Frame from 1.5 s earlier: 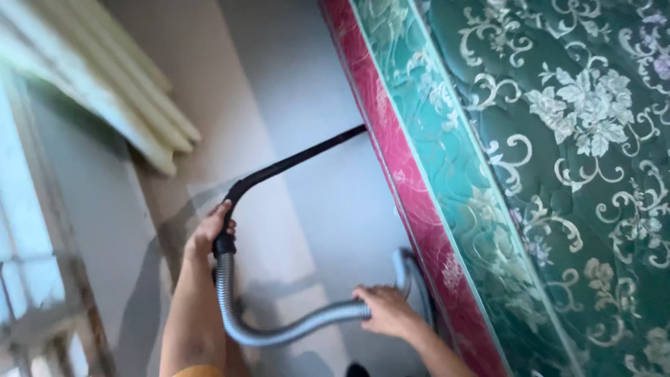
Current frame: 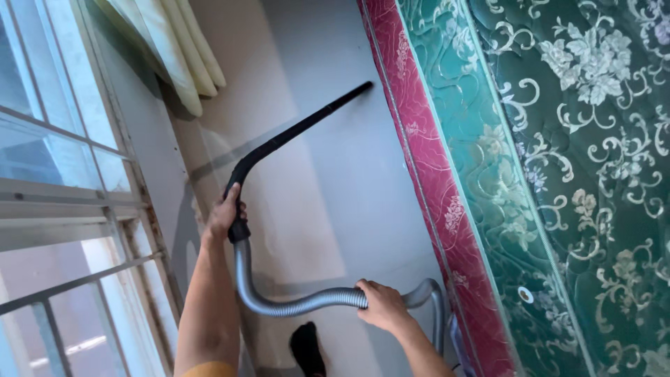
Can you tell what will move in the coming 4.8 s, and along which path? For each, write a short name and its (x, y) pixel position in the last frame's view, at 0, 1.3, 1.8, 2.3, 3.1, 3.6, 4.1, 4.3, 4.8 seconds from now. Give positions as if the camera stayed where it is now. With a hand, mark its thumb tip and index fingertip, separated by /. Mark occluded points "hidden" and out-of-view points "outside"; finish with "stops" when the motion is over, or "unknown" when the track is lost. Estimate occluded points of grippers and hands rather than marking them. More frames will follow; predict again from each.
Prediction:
black vacuum wand with grey hose: (242, 170) (286, 231) (279, 218) (269, 225) (307, 327) outside outside outside hidden
left hand: (235, 184)/(239, 189) (277, 239)/(280, 243) (268, 225)/(272, 227) (266, 238)/(271, 241) (300, 333)/(306, 344) outside outside outside unknown
right hand: (359, 308)/(358, 287) (375, 348)/(366, 331) (365, 330)/(357, 315) (361, 353)/(355, 337) (447, 309)/(441, 282) outside/(452, 372) outside outside unknown

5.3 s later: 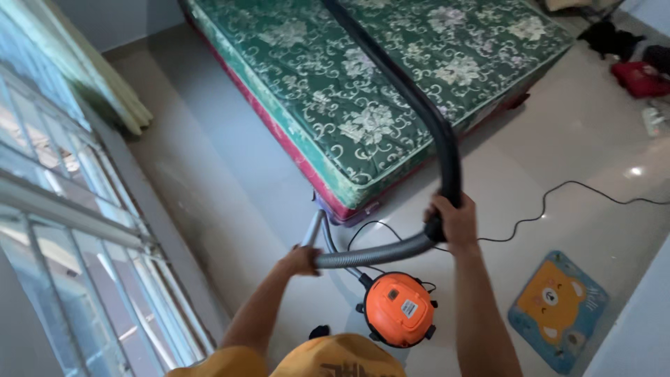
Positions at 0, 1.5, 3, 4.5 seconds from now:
black vacuum wand with grey hose: (444, 136) (451, 212) (539, 172) (544, 119)
orange canister vacuum cleaner: (399, 309) (399, 309) (324, 345) (316, 339)
left hand: (320, 277)/(322, 259) (286, 293)/(287, 279) (407, 243)/(409, 225) (408, 189)/(416, 188)
right hand: (433, 195)/(435, 196) (447, 258)/(457, 253) (551, 210)/(550, 207) (560, 151)/(559, 150)

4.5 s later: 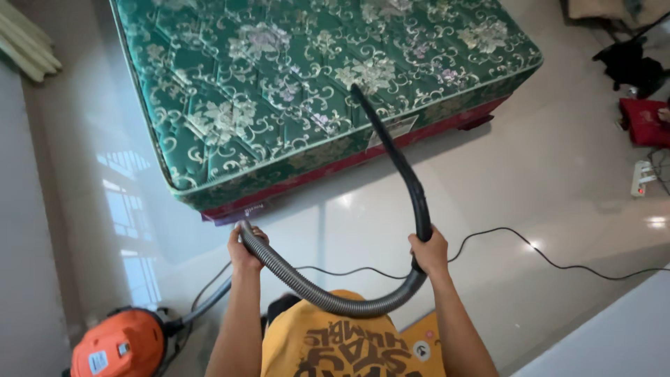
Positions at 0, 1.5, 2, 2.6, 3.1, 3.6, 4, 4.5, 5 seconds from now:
black vacuum wand with grey hose: (416, 191) (405, 86) (421, 72) (440, 32) (429, 12) (412, 21) (398, 21) (375, 11) outside
left hand: (237, 224)/(250, 225) (337, 183)/(321, 169) (423, 147)/(400, 135) (456, 82)/(429, 91) (450, 57)/(424, 69) (441, 76)/(419, 87) (421, 72)/(401, 84) (394, 62)/(380, 77) (350, 118)/(336, 116)
right hand: (411, 237)/(414, 235) (398, 113)/(392, 124) (414, 86)/(416, 82) (438, 48)/(447, 40) (426, 27)/(430, 13) (414, 42)/(417, 21) (397, 39)/(402, 17) (367, 25)/(386, 5) (341, 14)/(348, 22)

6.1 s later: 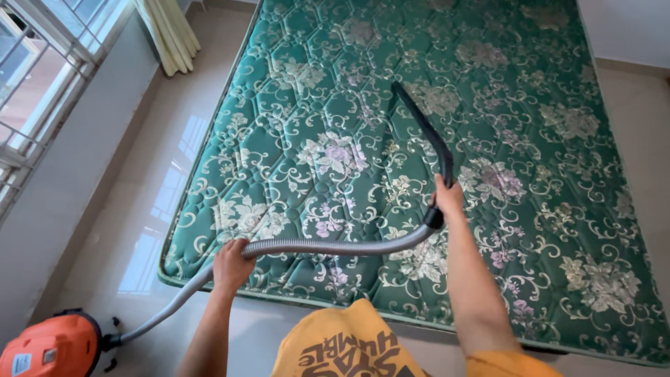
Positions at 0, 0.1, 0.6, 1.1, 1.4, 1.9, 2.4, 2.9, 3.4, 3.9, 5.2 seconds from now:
black vacuum wand with grey hose: (445, 157) (457, 157) (477, 114) (482, 110) (479, 102) (471, 100) (451, 106) (428, 107) (414, 132) (400, 111) (374, 108)
left hand: (252, 253)/(247, 242) (264, 257)/(261, 243) (319, 249)/(311, 235) (318, 233)/(313, 220) (323, 216)/(314, 205) (327, 233)/(323, 221) (321, 235)/(321, 224) (317, 235)/(315, 224) (311, 234)/(308, 225) (306, 232)/(304, 224) (287, 236)/(281, 228)
right hand: (437, 174)/(439, 182) (448, 175)/(451, 184) (468, 132)/(468, 143) (472, 128)/(471, 139) (468, 119)/(468, 131) (461, 116)/(461, 126) (438, 130)/(443, 140) (421, 125)/(430, 125) (415, 157)/(424, 151) (399, 132)/(407, 132) (377, 138)/(381, 140)

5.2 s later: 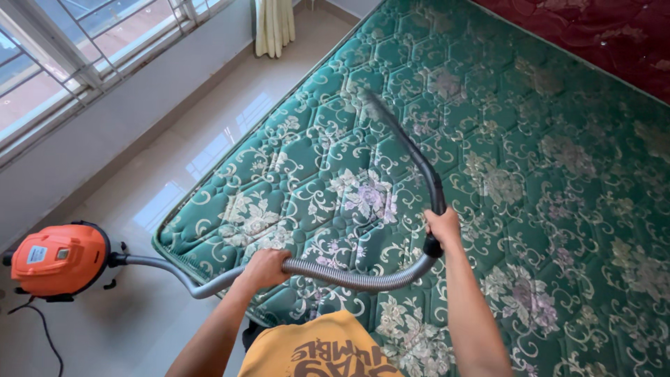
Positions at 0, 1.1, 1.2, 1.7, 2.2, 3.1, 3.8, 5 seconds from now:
black vacuum wand with grey hose: (434, 183) (416, 135) (411, 136) (405, 132) (390, 104) (355, 78) (337, 130) (272, 324)
left hand: (290, 273)/(289, 262) (273, 264)/(275, 250) (274, 262)/(276, 247) (265, 256)/(267, 247) (262, 234)/(262, 220) (249, 219)/(254, 203) (215, 271)/(215, 257) outside
right hand: (425, 212)/(428, 216) (406, 166)/(409, 172) (405, 166)/(408, 171) (399, 163)/(402, 168) (385, 135)/(389, 142) (357, 104)/(363, 110) (340, 154)/(345, 157) (280, 367)/(288, 369)

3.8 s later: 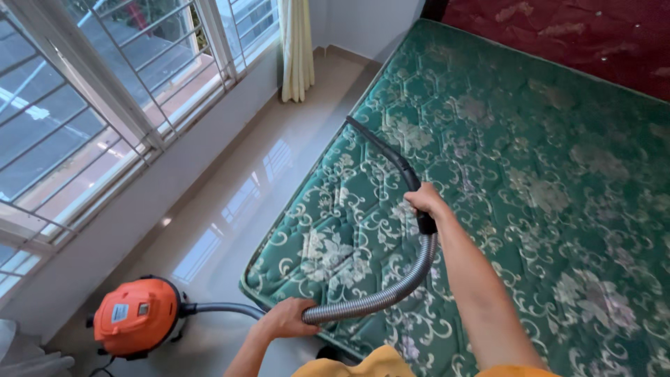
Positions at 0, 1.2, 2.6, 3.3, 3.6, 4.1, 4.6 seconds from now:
black vacuum wand with grey hose: (410, 176) outside outside outside outside outside outside
left hand: (317, 331)/(311, 316) outside outside outside outside outside outside
right hand: (406, 196)/(411, 199) outside outside outside outside outside outside

